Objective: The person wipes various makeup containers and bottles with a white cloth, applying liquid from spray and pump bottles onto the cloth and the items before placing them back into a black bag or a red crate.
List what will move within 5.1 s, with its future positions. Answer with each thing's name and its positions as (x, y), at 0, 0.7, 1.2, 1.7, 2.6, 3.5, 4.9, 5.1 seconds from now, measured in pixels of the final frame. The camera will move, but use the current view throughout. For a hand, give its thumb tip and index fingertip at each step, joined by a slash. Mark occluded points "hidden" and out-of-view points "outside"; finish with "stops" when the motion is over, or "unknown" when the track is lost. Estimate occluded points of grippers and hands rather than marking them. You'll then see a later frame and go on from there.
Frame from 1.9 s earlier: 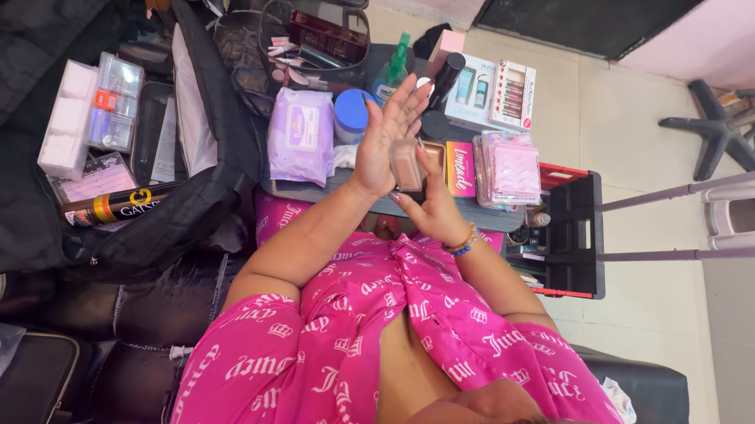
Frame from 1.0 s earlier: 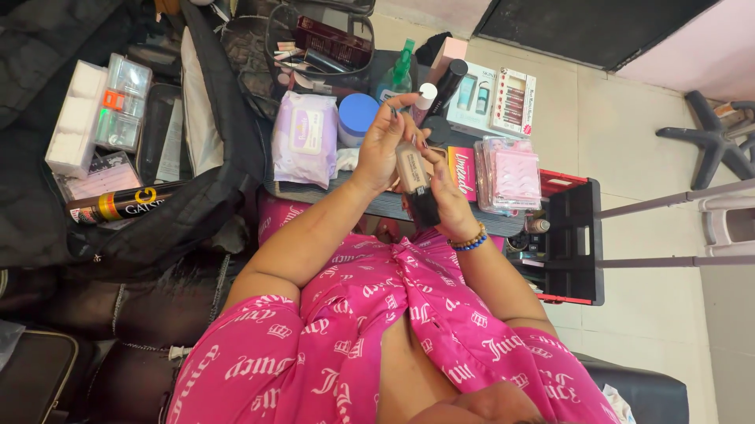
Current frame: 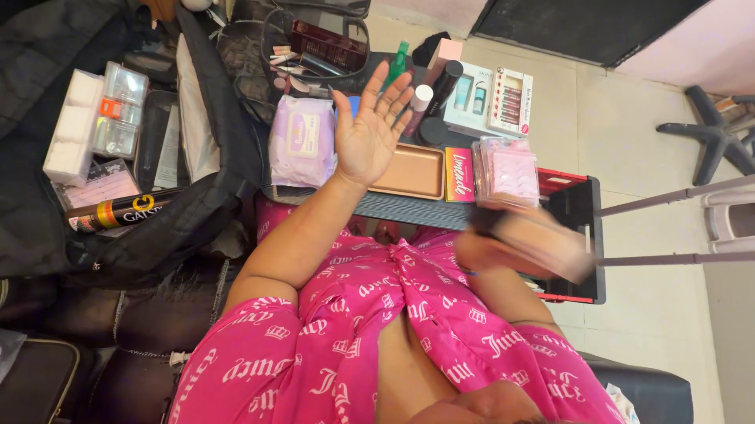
glass foundation pump bottle: (540, 241) (421, 182) (431, 194) (415, 207) (439, 206) (421, 208) stops
black square bottle cap: (486, 220) (439, 212) (454, 164) (398, 149) (412, 153) (420, 159) stops
left hand: (339, 93)/(390, 67) (416, 167)/(430, 149) (419, 202)/(414, 161) (399, 132)/(402, 126) (422, 157)/(413, 132) (431, 166)/(421, 139) stops
right hand: (461, 198)/(471, 190) (456, 178)/(424, 174) (437, 186)/(433, 166) (411, 212)/(411, 176) (432, 216)/(443, 175) (417, 220)/(419, 189) stops

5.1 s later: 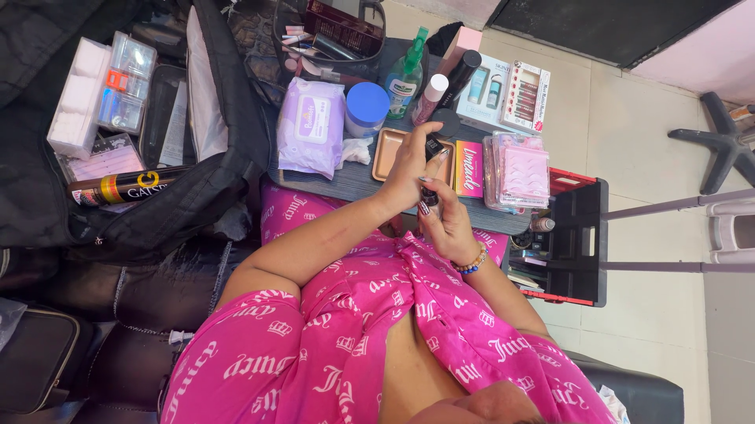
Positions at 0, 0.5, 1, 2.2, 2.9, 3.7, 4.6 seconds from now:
glass foundation pump bottle: (431, 203) (429, 203) (431, 199) (449, 206) (457, 202) (443, 205) (418, 215)
black square bottle cap: (433, 147) (432, 146) (431, 145) (413, 128) hidden hidden (358, 170)
left hand: (443, 154)/(437, 124) (441, 155)/(435, 124) (442, 152)/(434, 123) (412, 126)/(408, 102) (358, 175)/(363, 155) (397, 155)/(392, 133) (412, 160)/(419, 134)
right hand: (425, 209)/(427, 181) (423, 209)/(424, 181) (426, 208)/(450, 162) (472, 194)/(466, 150) (463, 200)/(473, 156) (428, 216)/(457, 165) (398, 232)/(433, 175)

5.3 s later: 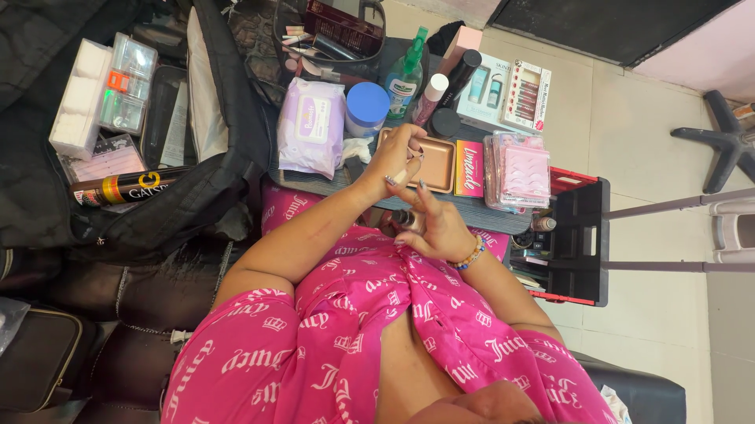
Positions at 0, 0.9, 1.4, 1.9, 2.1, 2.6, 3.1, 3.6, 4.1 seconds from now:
glass foundation pump bottle: (412, 220) (432, 209) (646, 261) (634, 267) (641, 260) (502, 212) (478, 203) (451, 201) (463, 202)
crumpled white wipe: (356, 148) (356, 148) (356, 148) (356, 148) (356, 148) (411, 151) (439, 152) (459, 150) (446, 133)
left hand: (415, 160)/(420, 133) (414, 160)/(421, 133) (598, 327)/(651, 311) (608, 350)/(639, 336) (583, 302)/(610, 302) (360, 140)/(359, 142) (431, 143)/(428, 135) (448, 143)/(458, 141) (437, 137)/(438, 118)
right hand: (396, 234)/(427, 178) (419, 232)/(459, 160) (701, 281)/(695, 179) (706, 301)/(704, 202) (710, 295)/(703, 193) (550, 215)/(514, 158) (505, 210)/(502, 147) (472, 209)/(482, 146) (503, 196)/(486, 141)

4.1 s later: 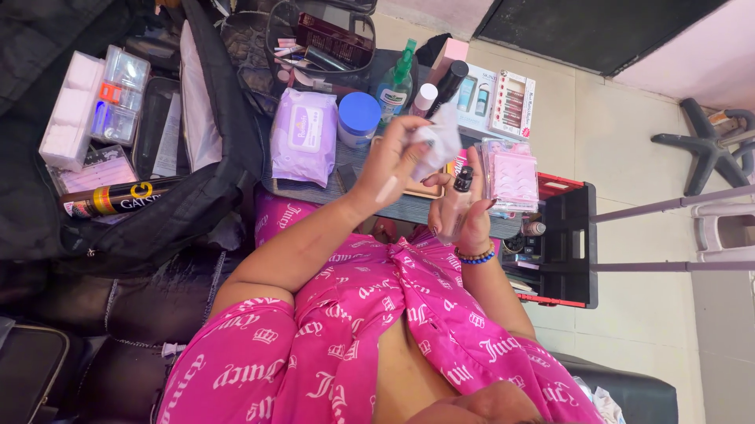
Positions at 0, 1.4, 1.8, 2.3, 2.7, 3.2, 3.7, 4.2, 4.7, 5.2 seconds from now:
glass foundation pump bottle: (454, 208) (449, 215) (450, 218) (450, 216) (447, 218) (452, 218) (444, 220) (447, 219) stops
crumpled white wipe: (436, 141) (460, 172) (466, 175) (457, 160) (465, 172) (462, 177) (458, 179) (457, 178) (453, 183) (445, 164)
left hand: (427, 145)/(428, 127) (451, 169)/(453, 161) (453, 179)/(462, 168) (447, 161)/(454, 162) (457, 178)/(456, 170) (451, 184)/(465, 173) (451, 185)/(441, 174) (449, 182)/(448, 169) (446, 188)/(455, 181) (439, 162)/(449, 163)
right hand: (493, 202)/(475, 149) (492, 202)/(437, 177) (490, 205)/(454, 156) (491, 209)/(449, 161) (492, 207)/(448, 157) (493, 206)/(451, 155) (465, 215)/(464, 156) (486, 215)/(456, 160) (488, 215)/(458, 154) (481, 218)/(458, 160)

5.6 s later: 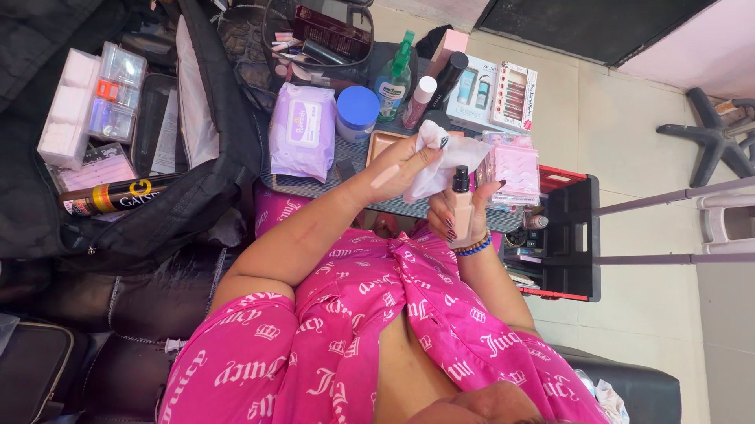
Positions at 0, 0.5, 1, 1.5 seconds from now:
glass foundation pump bottle: (460, 213) (455, 211) (454, 196) (447, 202)
crumpled white wipe: (444, 157) (465, 170) (441, 143) (455, 172)
left hand: (439, 152)/(457, 141) (461, 175)/(471, 165) (437, 148)/(453, 130) (460, 183)/(456, 172)
right hand: (501, 186)/(444, 178) (489, 175)/(432, 172) (491, 193)/(440, 168) (454, 201)/(476, 153)

